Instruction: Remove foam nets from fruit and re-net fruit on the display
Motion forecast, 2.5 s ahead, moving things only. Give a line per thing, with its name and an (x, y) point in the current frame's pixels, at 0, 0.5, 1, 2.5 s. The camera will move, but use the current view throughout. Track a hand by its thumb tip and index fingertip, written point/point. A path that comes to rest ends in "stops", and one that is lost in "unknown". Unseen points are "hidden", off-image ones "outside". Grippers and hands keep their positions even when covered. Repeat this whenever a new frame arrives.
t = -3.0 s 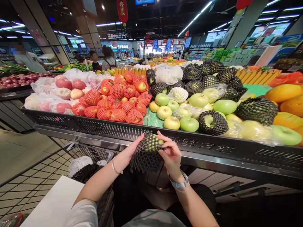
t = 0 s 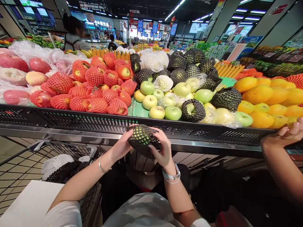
green apple in black foam net: (143, 139) (140, 138) (137, 135) (142, 110)
left hand: (135, 128)/(142, 127) (135, 135)/(137, 127) (133, 135)/(133, 124) unknown
right hand: (150, 146)/(149, 134) (156, 141)/(149, 134) (135, 145)/(144, 125) (148, 140)/(142, 140)

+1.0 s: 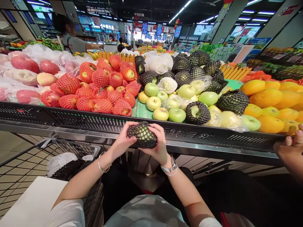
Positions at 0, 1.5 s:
green apple in black foam net: (142, 136) (146, 111)
right hand: (139, 145)/(149, 126) (152, 141)/(146, 141)

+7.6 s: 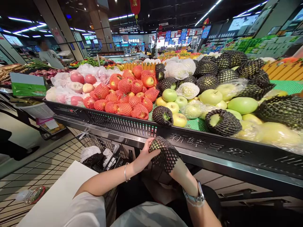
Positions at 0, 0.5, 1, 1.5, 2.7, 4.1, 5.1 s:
green apple: (158, 150) (158, 146) (157, 143) (163, 145) (162, 141) (174, 146) (161, 152)
black foam net: (164, 154) (162, 147) (160, 144) (163, 144) (162, 142) (174, 147) (161, 152)
left hand: (159, 149)/(156, 139) (153, 137)/(156, 138) (153, 137)/(150, 134) (152, 139)/(162, 140) (154, 139)/(161, 142) (154, 142)/(153, 137) unknown
right hand: (158, 153)/(157, 148) (164, 154)/(162, 149) (164, 152)/(160, 145) (153, 159)/(172, 134) (169, 154)/(177, 141) (169, 152)/(175, 143) (157, 166)/(160, 143)

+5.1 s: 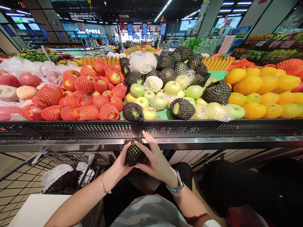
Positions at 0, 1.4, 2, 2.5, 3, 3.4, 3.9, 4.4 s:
green apple: (135, 153) (164, 110) stops
black foam net: (135, 153) (164, 110) stops
white foam net: (85, 172) (85, 172) (84, 175) (91, 176) (70, 160) (121, 158) (128, 161) (120, 165)
right hand: (134, 167)/(133, 143) (158, 125)/(158, 109) (160, 135)/(154, 132) (158, 137)/(153, 136) (157, 140)/(151, 140) (129, 161)/(121, 148) (138, 153)/(133, 154) (123, 174)/(120, 158)

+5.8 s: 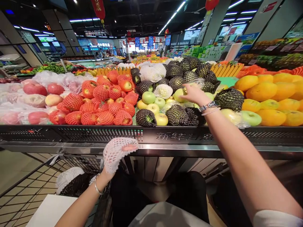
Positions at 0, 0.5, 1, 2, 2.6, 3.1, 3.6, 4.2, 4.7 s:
white foam net: (117, 153) (119, 156) (123, 158) (130, 164) (130, 156) (130, 157) (134, 159) (141, 159) (138, 154)
yellow-green apple: (180, 95) (191, 85) (143, 141) (138, 161) (136, 151) (135, 150) (138, 154) (143, 159) (142, 155)
left hand: (121, 141)/(126, 142) (127, 144)/(129, 137) unknown
right hand: (178, 94)/(183, 88) (183, 93)/(197, 74) (140, 156)/(148, 131) (146, 162)/(142, 155) (141, 161)/(145, 157) (148, 156)/(149, 158) (154, 153)/(155, 155) (157, 151)/(158, 150) (151, 153)/(143, 149)

